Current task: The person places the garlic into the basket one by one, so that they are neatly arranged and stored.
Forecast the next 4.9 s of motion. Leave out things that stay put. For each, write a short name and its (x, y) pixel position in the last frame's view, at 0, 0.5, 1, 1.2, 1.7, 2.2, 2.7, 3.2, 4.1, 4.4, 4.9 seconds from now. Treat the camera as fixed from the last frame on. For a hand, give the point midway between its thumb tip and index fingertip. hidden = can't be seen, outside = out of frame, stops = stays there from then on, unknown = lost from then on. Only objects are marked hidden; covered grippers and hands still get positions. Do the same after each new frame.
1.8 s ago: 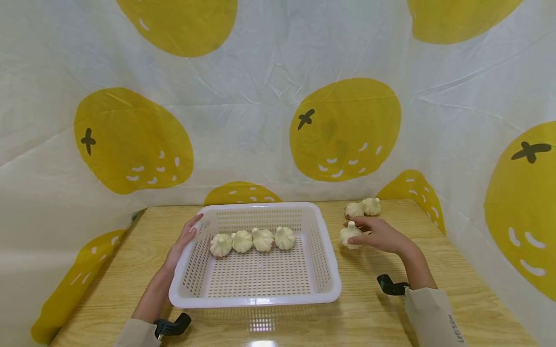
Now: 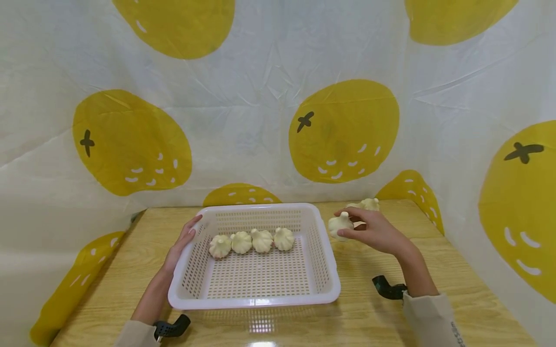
white garlic bulb: (340, 227) (336, 225) (329, 226) (324, 223) (309, 217) (288, 215) (270, 221) (260, 228) (243, 246) (238, 251) (226, 263)
right hand: (342, 226) (338, 225) (330, 224) (326, 222) (309, 218) (288, 218) (269, 222) (258, 230) (243, 248) (239, 252) (229, 262)

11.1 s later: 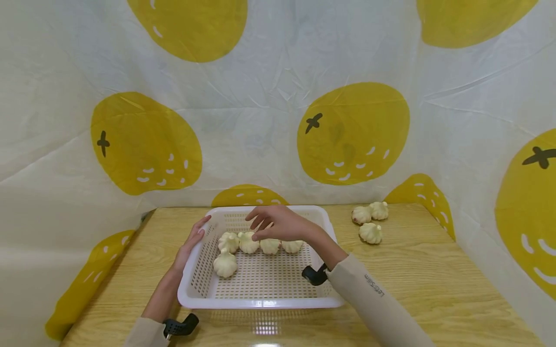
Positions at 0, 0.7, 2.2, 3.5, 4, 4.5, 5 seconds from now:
right hand: (253, 231) (286, 213) (372, 213) (383, 232) (382, 233) stops

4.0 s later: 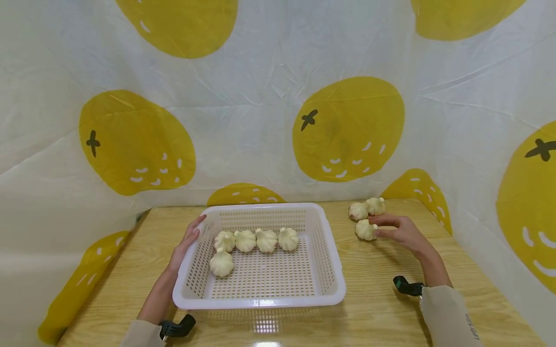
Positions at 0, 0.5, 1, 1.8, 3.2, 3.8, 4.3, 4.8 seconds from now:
white garlic bulb: (366, 229) (366, 234) (366, 236) (367, 240) (368, 241) (367, 236) (368, 234) (368, 232)
right hand: (378, 227) (375, 229) (375, 231) (374, 235) (370, 238) (372, 235) stops

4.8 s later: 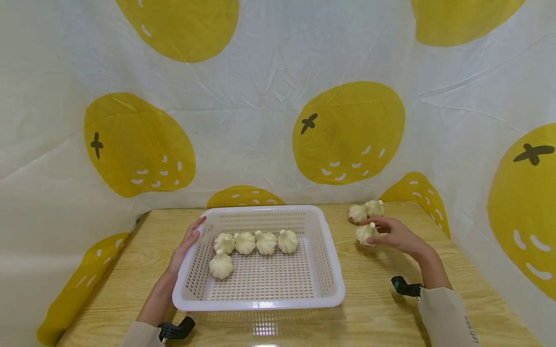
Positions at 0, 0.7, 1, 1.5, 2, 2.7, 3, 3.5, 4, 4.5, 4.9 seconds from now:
white garlic bulb: (367, 234) (365, 229) (364, 227) (363, 224) (362, 222) (357, 220) (355, 220) (350, 219) (338, 220) (318, 220) (301, 216)
right hand: (370, 234) (369, 226) (368, 224) (368, 220) (366, 220) (361, 218) (359, 218) (354, 218) (343, 219) (321, 221) (302, 219)

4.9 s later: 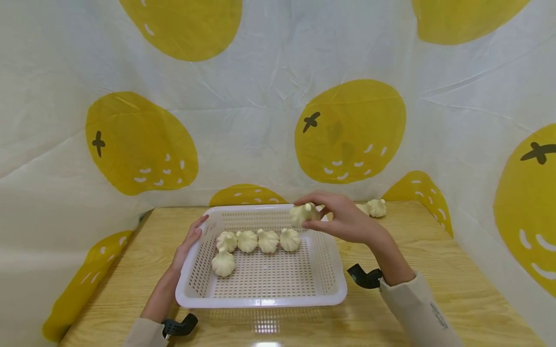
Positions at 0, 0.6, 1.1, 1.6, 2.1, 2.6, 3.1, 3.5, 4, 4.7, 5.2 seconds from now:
white garlic bulb: (303, 215) (277, 220) (266, 223) (259, 228) (251, 234) (249, 246) (248, 253) (249, 255) (248, 259) stops
right hand: (304, 218) (278, 223) (266, 225) (258, 229) (251, 236) (250, 248) (248, 252) (249, 254) (251, 259) stops

